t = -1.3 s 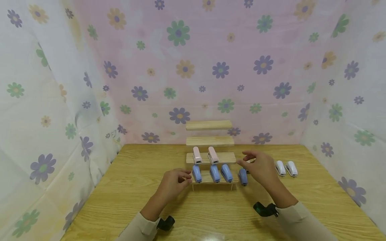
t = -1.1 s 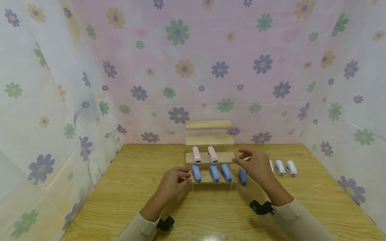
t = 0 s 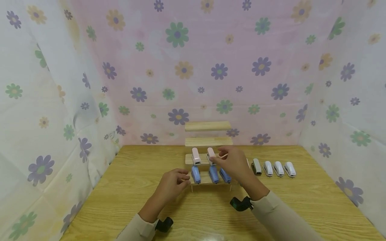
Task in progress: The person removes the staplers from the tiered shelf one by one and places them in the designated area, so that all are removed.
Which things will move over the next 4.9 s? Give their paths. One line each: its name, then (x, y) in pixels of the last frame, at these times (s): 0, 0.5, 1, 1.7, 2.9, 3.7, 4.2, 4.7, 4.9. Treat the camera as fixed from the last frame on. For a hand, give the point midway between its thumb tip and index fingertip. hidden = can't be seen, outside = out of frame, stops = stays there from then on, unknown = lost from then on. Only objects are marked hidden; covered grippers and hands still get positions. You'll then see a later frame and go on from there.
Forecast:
pink stapler: (211, 155) (211, 155) (211, 155) (213, 154) (230, 158) (247, 162) (253, 168) (256, 173) (255, 174)
right hand: (217, 154) (213, 156) (213, 158) (216, 155) (236, 160) (252, 165) (257, 171) (261, 176) (260, 177)

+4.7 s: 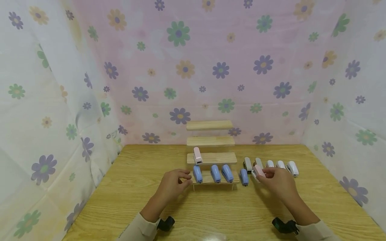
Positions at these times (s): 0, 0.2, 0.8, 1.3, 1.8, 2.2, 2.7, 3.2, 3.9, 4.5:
right hand: (263, 175) (262, 177) (260, 181) (259, 181) (259, 181) (259, 181) (255, 170) (241, 159) (221, 157) (206, 155)

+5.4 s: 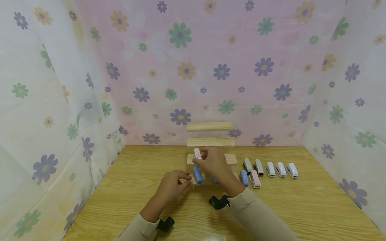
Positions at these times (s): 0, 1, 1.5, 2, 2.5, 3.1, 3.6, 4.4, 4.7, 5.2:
pink stapler: (197, 155) (198, 154) (203, 154) (212, 154) (222, 156) (232, 159) (246, 161) (265, 169) (267, 174) (266, 178)
right hand: (199, 155) (200, 155) (205, 154) (215, 155) (226, 157) (237, 160) (251, 162) (270, 172) (272, 176) (271, 179)

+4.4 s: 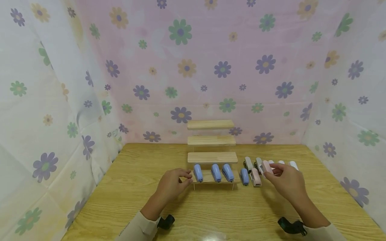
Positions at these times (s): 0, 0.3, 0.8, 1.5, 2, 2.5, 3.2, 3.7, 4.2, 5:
pink stapler: (266, 168) (268, 173) (267, 176) stops
right hand: (270, 170) (273, 175) (271, 178) (271, 180) (270, 180) (269, 174) (255, 168) (241, 167) (231, 167) (228, 169)

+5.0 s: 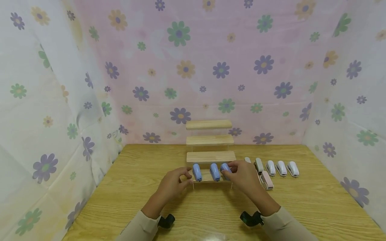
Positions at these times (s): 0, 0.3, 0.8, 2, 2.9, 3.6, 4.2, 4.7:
blue stapler: (226, 171) (226, 170) (226, 170) (248, 169) (271, 168) (277, 177) (277, 180) (278, 181)
right hand: (228, 169) (227, 169) (230, 170) (251, 168) (275, 168) (282, 176) (281, 180) (283, 179)

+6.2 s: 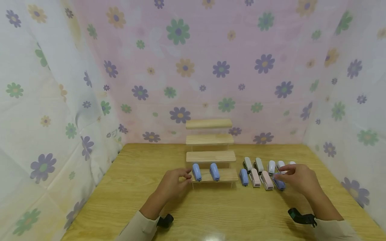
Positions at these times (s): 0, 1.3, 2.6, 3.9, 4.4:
right hand: (280, 172) (236, 160) (218, 170) stops

